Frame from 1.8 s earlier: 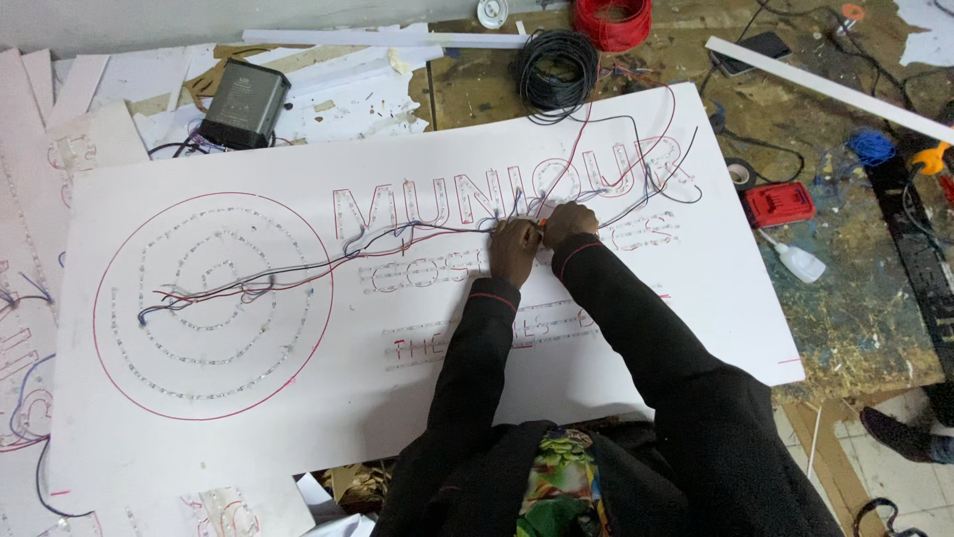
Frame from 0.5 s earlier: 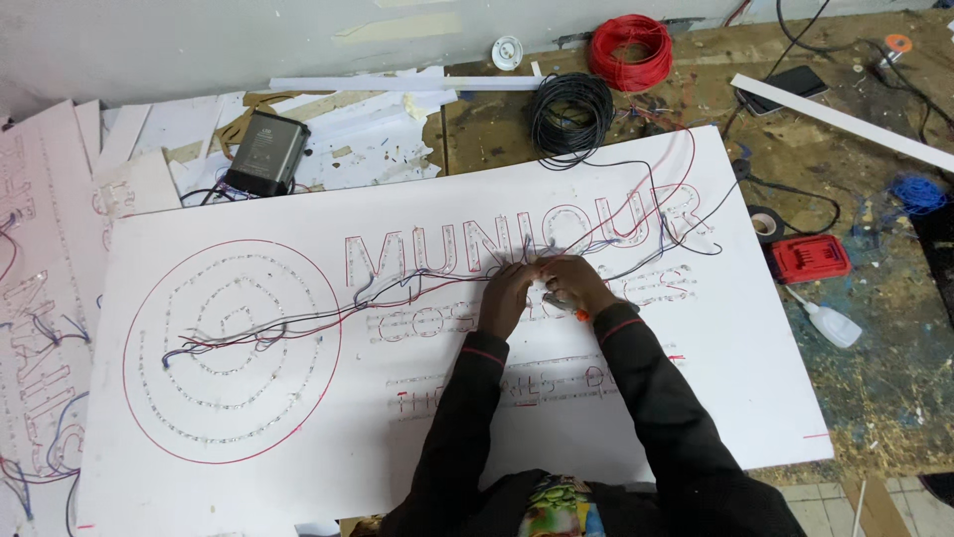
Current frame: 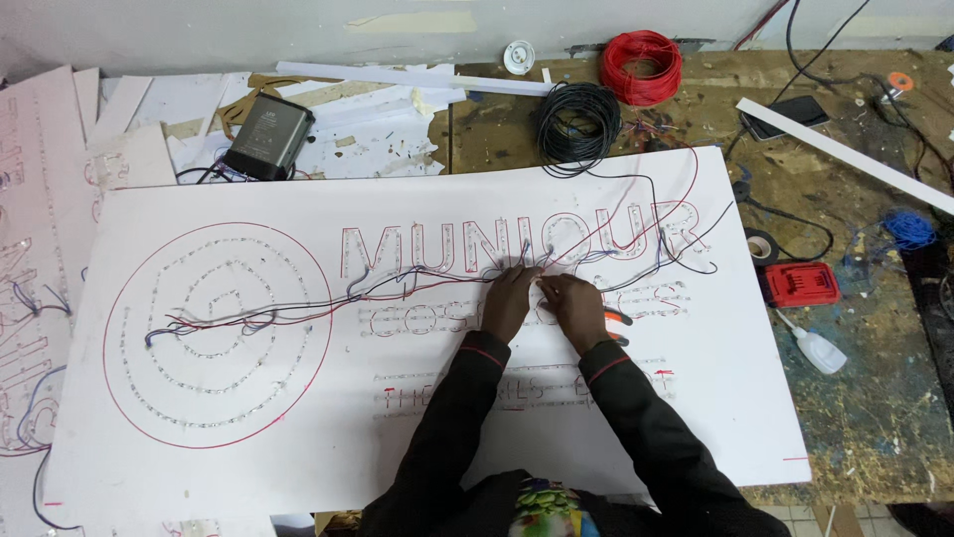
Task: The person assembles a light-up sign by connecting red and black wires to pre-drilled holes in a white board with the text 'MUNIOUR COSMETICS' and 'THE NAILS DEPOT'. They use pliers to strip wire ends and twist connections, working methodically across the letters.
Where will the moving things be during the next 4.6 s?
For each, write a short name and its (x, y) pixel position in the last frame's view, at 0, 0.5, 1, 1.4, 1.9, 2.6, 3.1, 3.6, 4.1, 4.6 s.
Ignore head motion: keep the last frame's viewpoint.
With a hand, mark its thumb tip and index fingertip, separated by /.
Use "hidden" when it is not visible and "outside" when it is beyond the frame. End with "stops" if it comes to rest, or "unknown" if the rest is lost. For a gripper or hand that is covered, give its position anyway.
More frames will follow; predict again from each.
right hand: (538, 286)/(537, 286) (542, 273)/(547, 266) (543, 271)/(549, 274) (542, 273)/(547, 275) (541, 285)/(549, 278) (559, 259)/(543, 247) (542, 278)/(546, 286) (552, 281)/(544, 279) (544, 278)/(545, 286) (544, 288)/(537, 282)

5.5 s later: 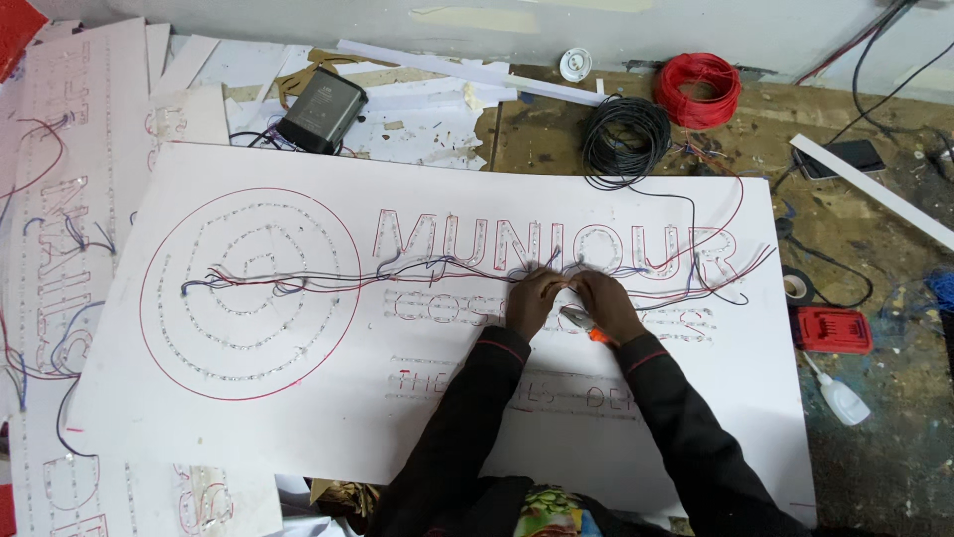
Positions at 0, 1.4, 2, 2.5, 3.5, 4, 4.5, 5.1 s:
orange-handled pliers: (593, 330) (593, 330) (593, 330) (593, 330) (645, 330) (653, 344) (667, 334) (643, 330)
bundle of red and black wires: (483, 274) (497, 275) (498, 273) (507, 268) (505, 260) (499, 273) stops
left hand: (573, 277)/(576, 278) (611, 303)/(609, 296) (610, 289)/(607, 283) (608, 284)/(613, 283) (607, 280)/(614, 287) (598, 285)/(598, 288) (604, 277)/(606, 286) (601, 258)/(612, 252)
right hand: (567, 281)/(563, 285) (625, 326)/(625, 306) (663, 295)/(667, 293) (690, 286)/(702, 296) (641, 343)/(632, 324) (657, 354)/(653, 355) (660, 336)/(661, 350) (637, 334)/(637, 350)

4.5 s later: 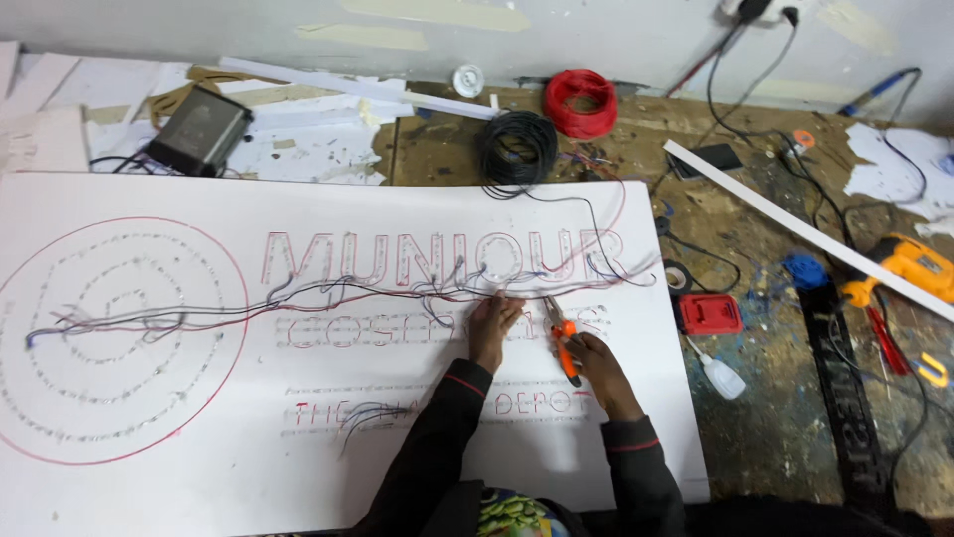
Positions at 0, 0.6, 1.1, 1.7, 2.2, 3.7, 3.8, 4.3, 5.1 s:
orange-handled pliers: (563, 337) (545, 337) (521, 311) (566, 335) (536, 327) (521, 292) (520, 294) (522, 288) (518, 286)
left hand: (504, 288)/(508, 296) (499, 270)/(508, 263) (488, 266)/(498, 256) (487, 274)/(498, 265) (485, 273)/(491, 262) (474, 274)/(478, 262) (474, 271)/(478, 263) (475, 262)/(483, 250) (470, 267)/(475, 256)
right hand: (560, 340)/(564, 353) (542, 341)/(545, 356) (517, 309)/(517, 321) (556, 342)/(553, 348) (516, 337)/(525, 353) (524, 302)/(537, 309) (517, 296)/(536, 304) stops

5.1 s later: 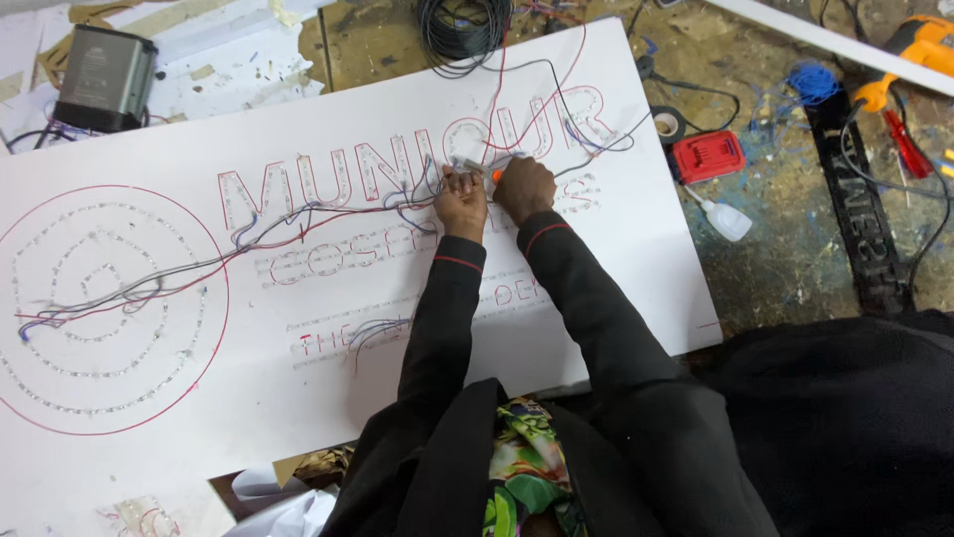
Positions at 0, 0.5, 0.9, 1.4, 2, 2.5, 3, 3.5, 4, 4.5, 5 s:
orange-handled pliers: (493, 175) (507, 167) (527, 232) (491, 210) (467, 209) (460, 187) (466, 192) (461, 174) (500, 217) (521, 192) (521, 192)
left hand: (438, 165)/(440, 150) (449, 165)/(447, 147) (467, 215)/(462, 201) (481, 171)/(471, 172) (465, 171)/(473, 177) (413, 161)/(426, 146) (420, 168)/(427, 146) (425, 154)/(428, 130) (455, 166)/(458, 154) (482, 196)/(475, 194) (493, 200)/(485, 197)
right hand: (502, 186)/(514, 188) (509, 196)/(525, 189) (519, 250)/(535, 266) (472, 226)/(500, 236) (475, 217)/(496, 221) (488, 203)/(502, 193) (498, 187)/(506, 192) (497, 162)/(502, 173) (524, 224)/(547, 241) (488, 188)/(483, 167) (508, 176)/(504, 178)

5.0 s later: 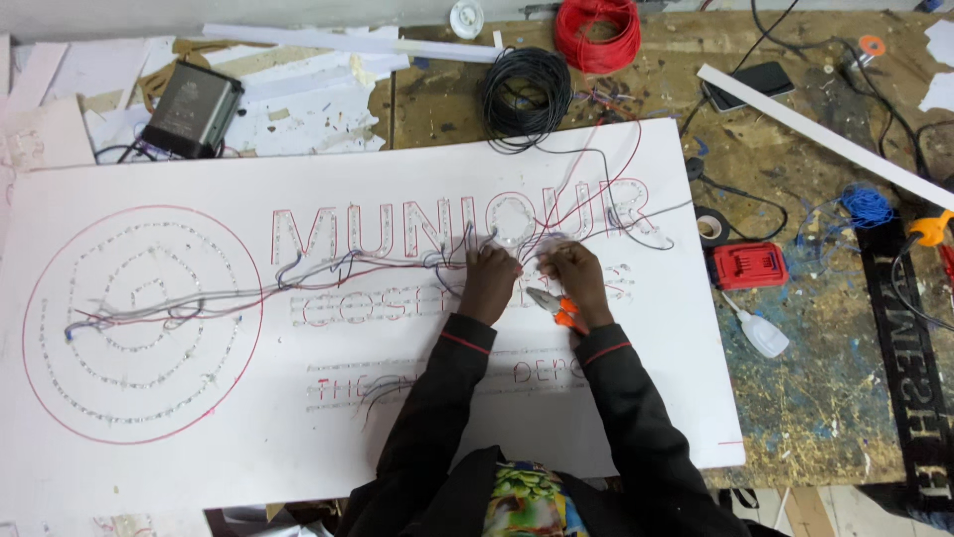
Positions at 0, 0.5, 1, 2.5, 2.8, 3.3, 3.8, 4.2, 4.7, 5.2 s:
left hand: (529, 271)/(522, 267) (536, 285)/(531, 265) (533, 249)/(540, 231) (533, 228)/(541, 219) (528, 231)/(538, 224) (515, 277)/(534, 240) (517, 269)/(523, 215) (522, 268)/(524, 218) (527, 257)/(525, 254) (529, 256)/(539, 253)
right hand: (548, 253)/(543, 253) (559, 243)/(563, 241) (558, 246)/(561, 244) (523, 264)/(525, 265) (538, 261)/(531, 246) (537, 257)/(529, 249) (531, 252)/(525, 242) (518, 248)/(514, 252) (532, 262)/(537, 263) (530, 279)/(528, 269)

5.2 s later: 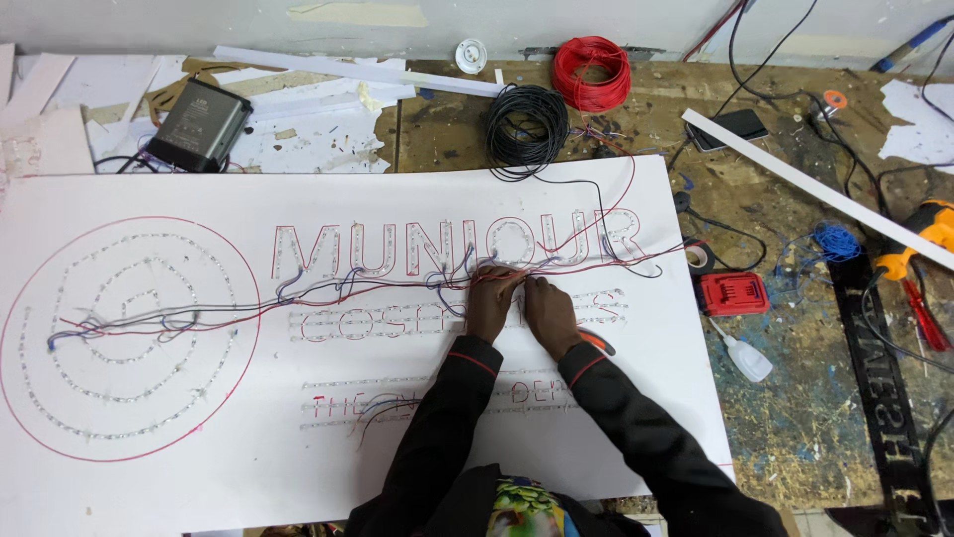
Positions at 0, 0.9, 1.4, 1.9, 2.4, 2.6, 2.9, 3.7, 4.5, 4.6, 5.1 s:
right hand: (527, 298)/(526, 289) (524, 276)/(529, 278) (527, 275)/(528, 277) (531, 277)/(532, 278) (533, 280)/(532, 277) (533, 279)/(534, 274) (527, 291)/(530, 290) (535, 281)/(533, 280) stops

